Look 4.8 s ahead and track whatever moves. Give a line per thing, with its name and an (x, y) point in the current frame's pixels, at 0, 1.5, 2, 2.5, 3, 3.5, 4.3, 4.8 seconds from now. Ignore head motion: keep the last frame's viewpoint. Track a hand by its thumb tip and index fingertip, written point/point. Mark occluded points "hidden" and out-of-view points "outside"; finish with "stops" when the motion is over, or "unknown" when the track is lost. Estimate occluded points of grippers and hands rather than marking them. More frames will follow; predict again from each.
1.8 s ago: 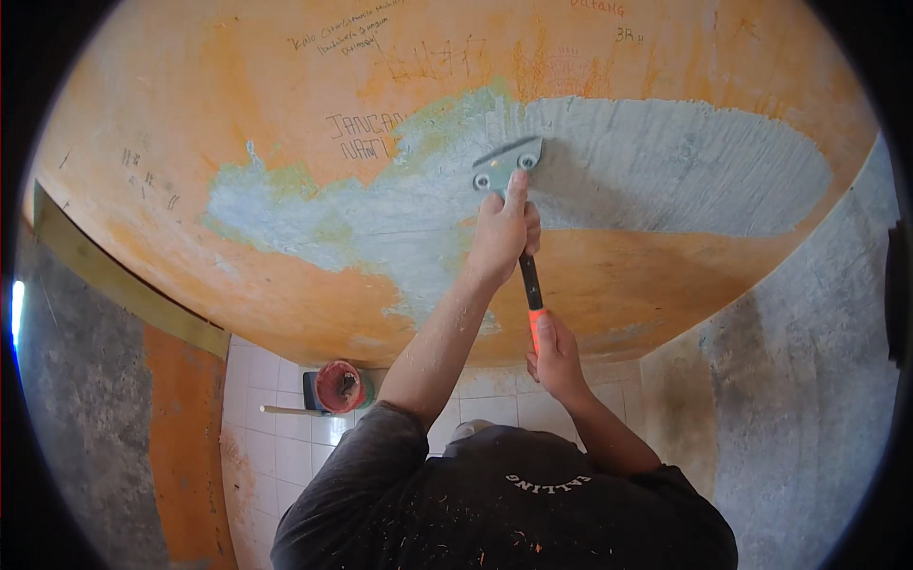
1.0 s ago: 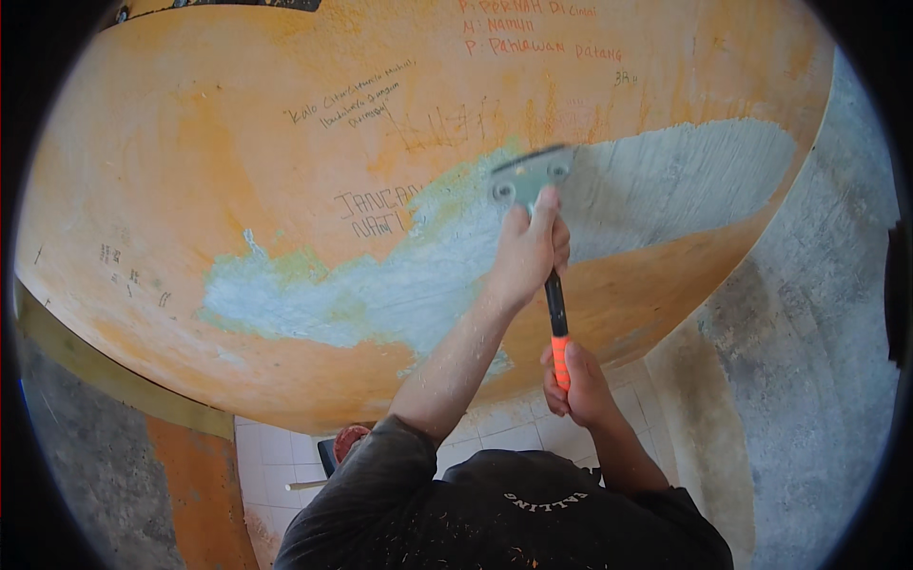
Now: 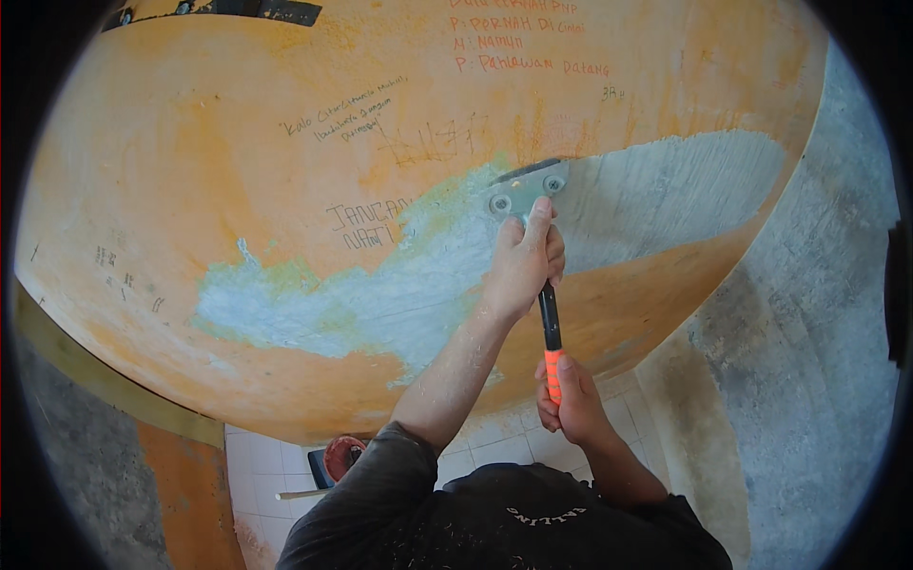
paint scraper with orange and black handle: (545, 285) (544, 352) (549, 347) (561, 346) (554, 340) (547, 337) (579, 332) (554, 330)
left hand: (543, 205)/(557, 228) (536, 297)/(539, 322) (536, 293)/(540, 318) (543, 295)/(551, 318) (535, 287)/(544, 310) (520, 286)/(538, 307) (544, 277)/(563, 300) (520, 276)/(540, 296)
right hand: (568, 356)/(543, 379) (554, 392)/(550, 407) (563, 385)/(561, 399) (579, 388)/(577, 404) (580, 379)/(583, 391) (580, 374)/(586, 385) (607, 376)/(604, 386) (590, 372)/(587, 371)

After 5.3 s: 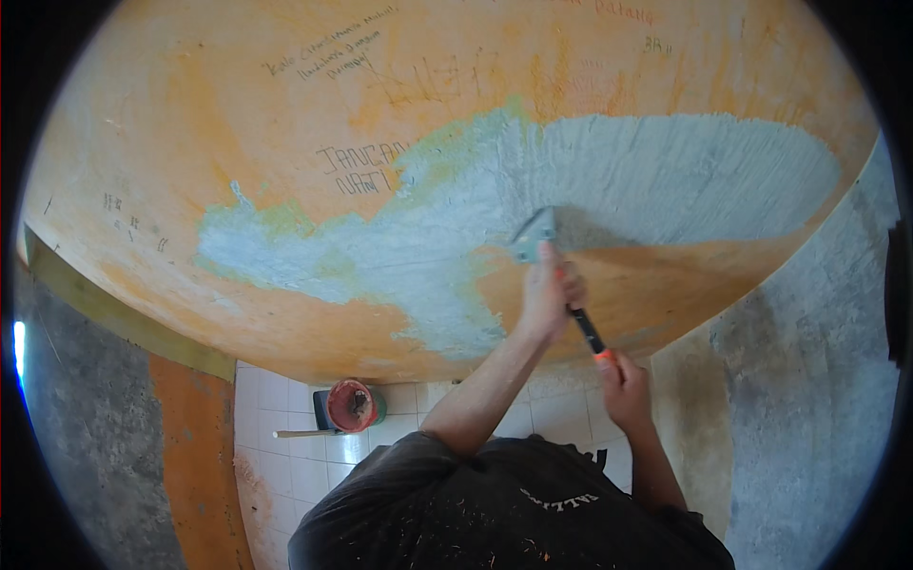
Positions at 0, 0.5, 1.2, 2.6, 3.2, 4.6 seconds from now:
paint scraper with orange and black handle: (575, 309) (545, 301) (509, 295) (541, 307) (526, 302) (521, 297)
left hand: (531, 239)/(554, 264) (505, 233)/(530, 260) (454, 232)/(487, 253) (491, 243)/(524, 253) (483, 239)/(515, 256) (463, 234)/(495, 250)
right hand: (598, 357)/(596, 357) (584, 355)/(585, 353) (554, 345)/(554, 339) (581, 361)/(581, 347) (574, 359)/(576, 344) (558, 352)/(559, 340)

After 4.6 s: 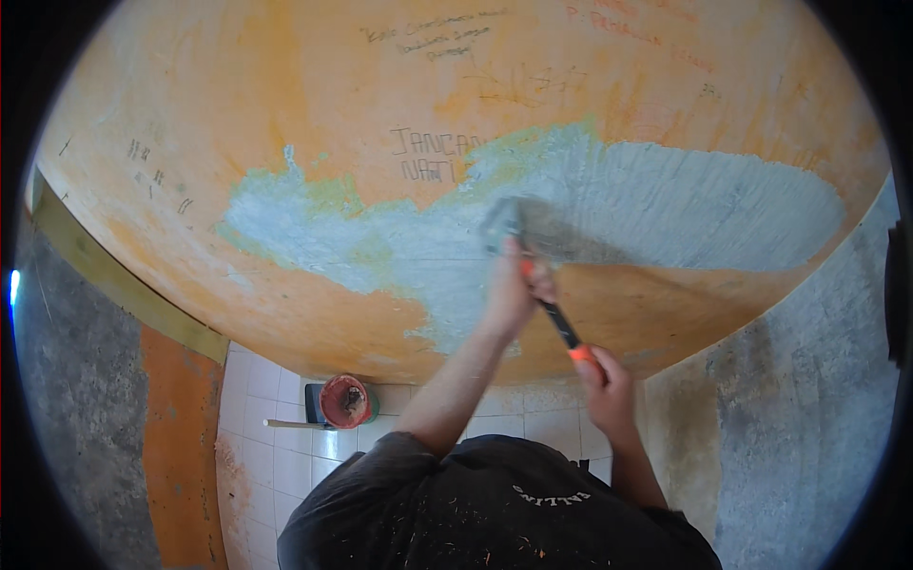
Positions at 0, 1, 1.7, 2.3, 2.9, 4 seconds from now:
paint scraper with orange and black handle: (548, 304) (563, 312) (568, 317) (568, 315) (561, 330) (562, 311)
left hand: (499, 237)/(527, 256) (564, 248)/(569, 275) (574, 249)/(576, 279) (578, 240)/(578, 269) (570, 257)/(574, 283) (574, 234)/(575, 260)
right hand: (578, 359)/(578, 348) (567, 365)/(556, 371) (571, 374)/(559, 383) (574, 370)/(557, 380) (570, 383)/(553, 390) (566, 371)/(546, 381)

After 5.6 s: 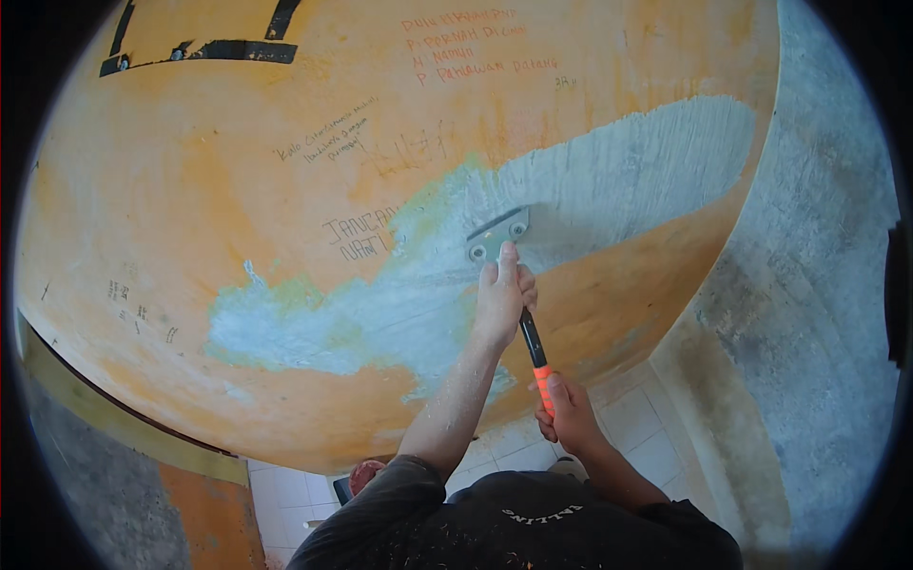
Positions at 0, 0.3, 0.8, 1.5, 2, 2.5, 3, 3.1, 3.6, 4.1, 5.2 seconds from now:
paint scraper with orange and black handle: (526, 318) (543, 271) (546, 305) (550, 299) (548, 289) (539, 338) (524, 346) (525, 350) (523, 358) (521, 340) (520, 338)
left hand: (511, 247)/(520, 270) (528, 197)/(536, 222) (527, 230)/(539, 244) (523, 221)/(539, 243) (521, 209)/(536, 225) (510, 296)/(537, 294) (482, 294)/(518, 303) (482, 296)/(519, 306) (484, 304)/(518, 317) (481, 285)/(518, 298) (475, 283)/(515, 297)
right hand: (555, 377)/(536, 393) (570, 338)/(548, 355) (565, 360)/(555, 374) (572, 362)/(565, 357) (571, 355)/(565, 353) (572, 383)/(548, 382) (543, 391)/(526, 391) (545, 391)/(527, 392) (547, 395)/(529, 399) (543, 385)/(521, 388) (542, 384)/(522, 390)

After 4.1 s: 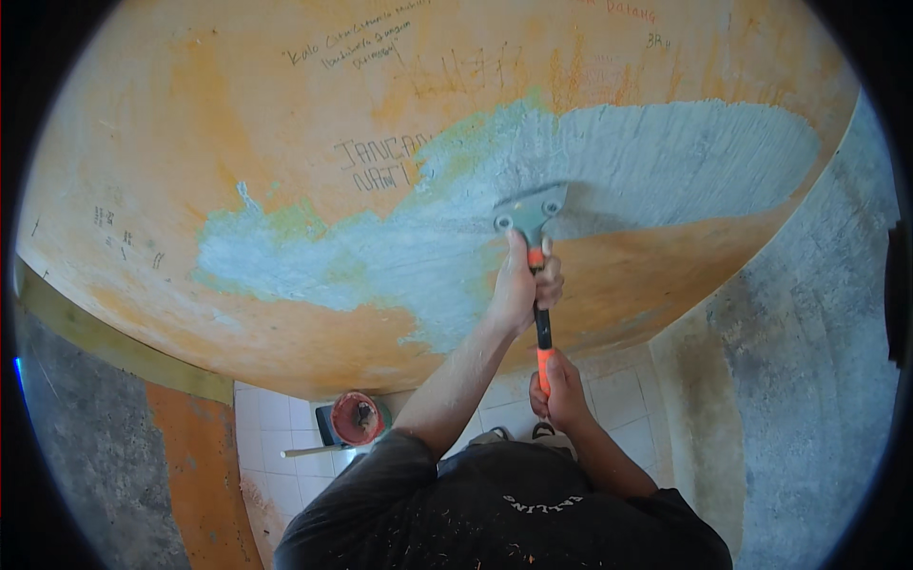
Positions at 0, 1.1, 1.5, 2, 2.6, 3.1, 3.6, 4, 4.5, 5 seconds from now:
paint scraper with orange and black handle: (541, 305) (539, 302) (542, 288) (539, 312) (542, 274) (543, 291) (546, 275) (546, 293) (558, 272) (556, 290)
left hand: (508, 236)/(547, 259) (503, 232)/(544, 257) (503, 216)/(545, 238) (501, 227)/(541, 249) (508, 192)/(552, 220) (514, 195)/(557, 223) (514, 189)/(555, 214) (515, 196)/(555, 221) (527, 166)/(567, 192) (537, 194)/(567, 220)
right hand: (553, 357)/(528, 354) (553, 357)/(529, 356) (559, 348)/(533, 350) (558, 359)/(532, 361) (555, 344)/(523, 342) (564, 346)/(531, 343) (562, 342)/(528, 345) (560, 352)/(526, 355) (575, 333)/(539, 334) (567, 349)/(532, 354)

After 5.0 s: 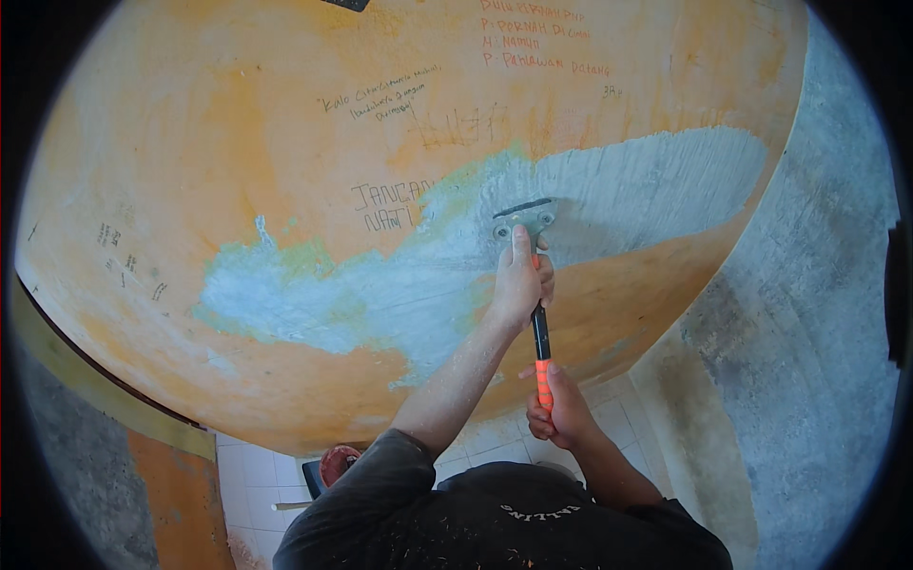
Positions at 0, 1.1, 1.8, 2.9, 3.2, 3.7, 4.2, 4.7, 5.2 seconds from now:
paint scraper with orange and black handle: (539, 311) (569, 345) (571, 328) (553, 322) (562, 320) (574, 316) (563, 313) (547, 319) (557, 318)
left hand: (516, 228)/(543, 249) (535, 294)/(554, 300) (523, 287)/(550, 290) (492, 288)/(532, 312) (508, 281)/(546, 309) (511, 283)/(550, 306) (509, 279)/(547, 286) (488, 285)/(520, 271) (494, 284)/(524, 270)
right hand: (554, 362)/(523, 372) (597, 382)/(582, 380) (610, 362)/(599, 357) (601, 347)/(592, 343) (609, 348)/(600, 346) (614, 345)/(605, 345) (608, 344)/(599, 343) (596, 347)/(589, 342) (599, 348)/(592, 345)

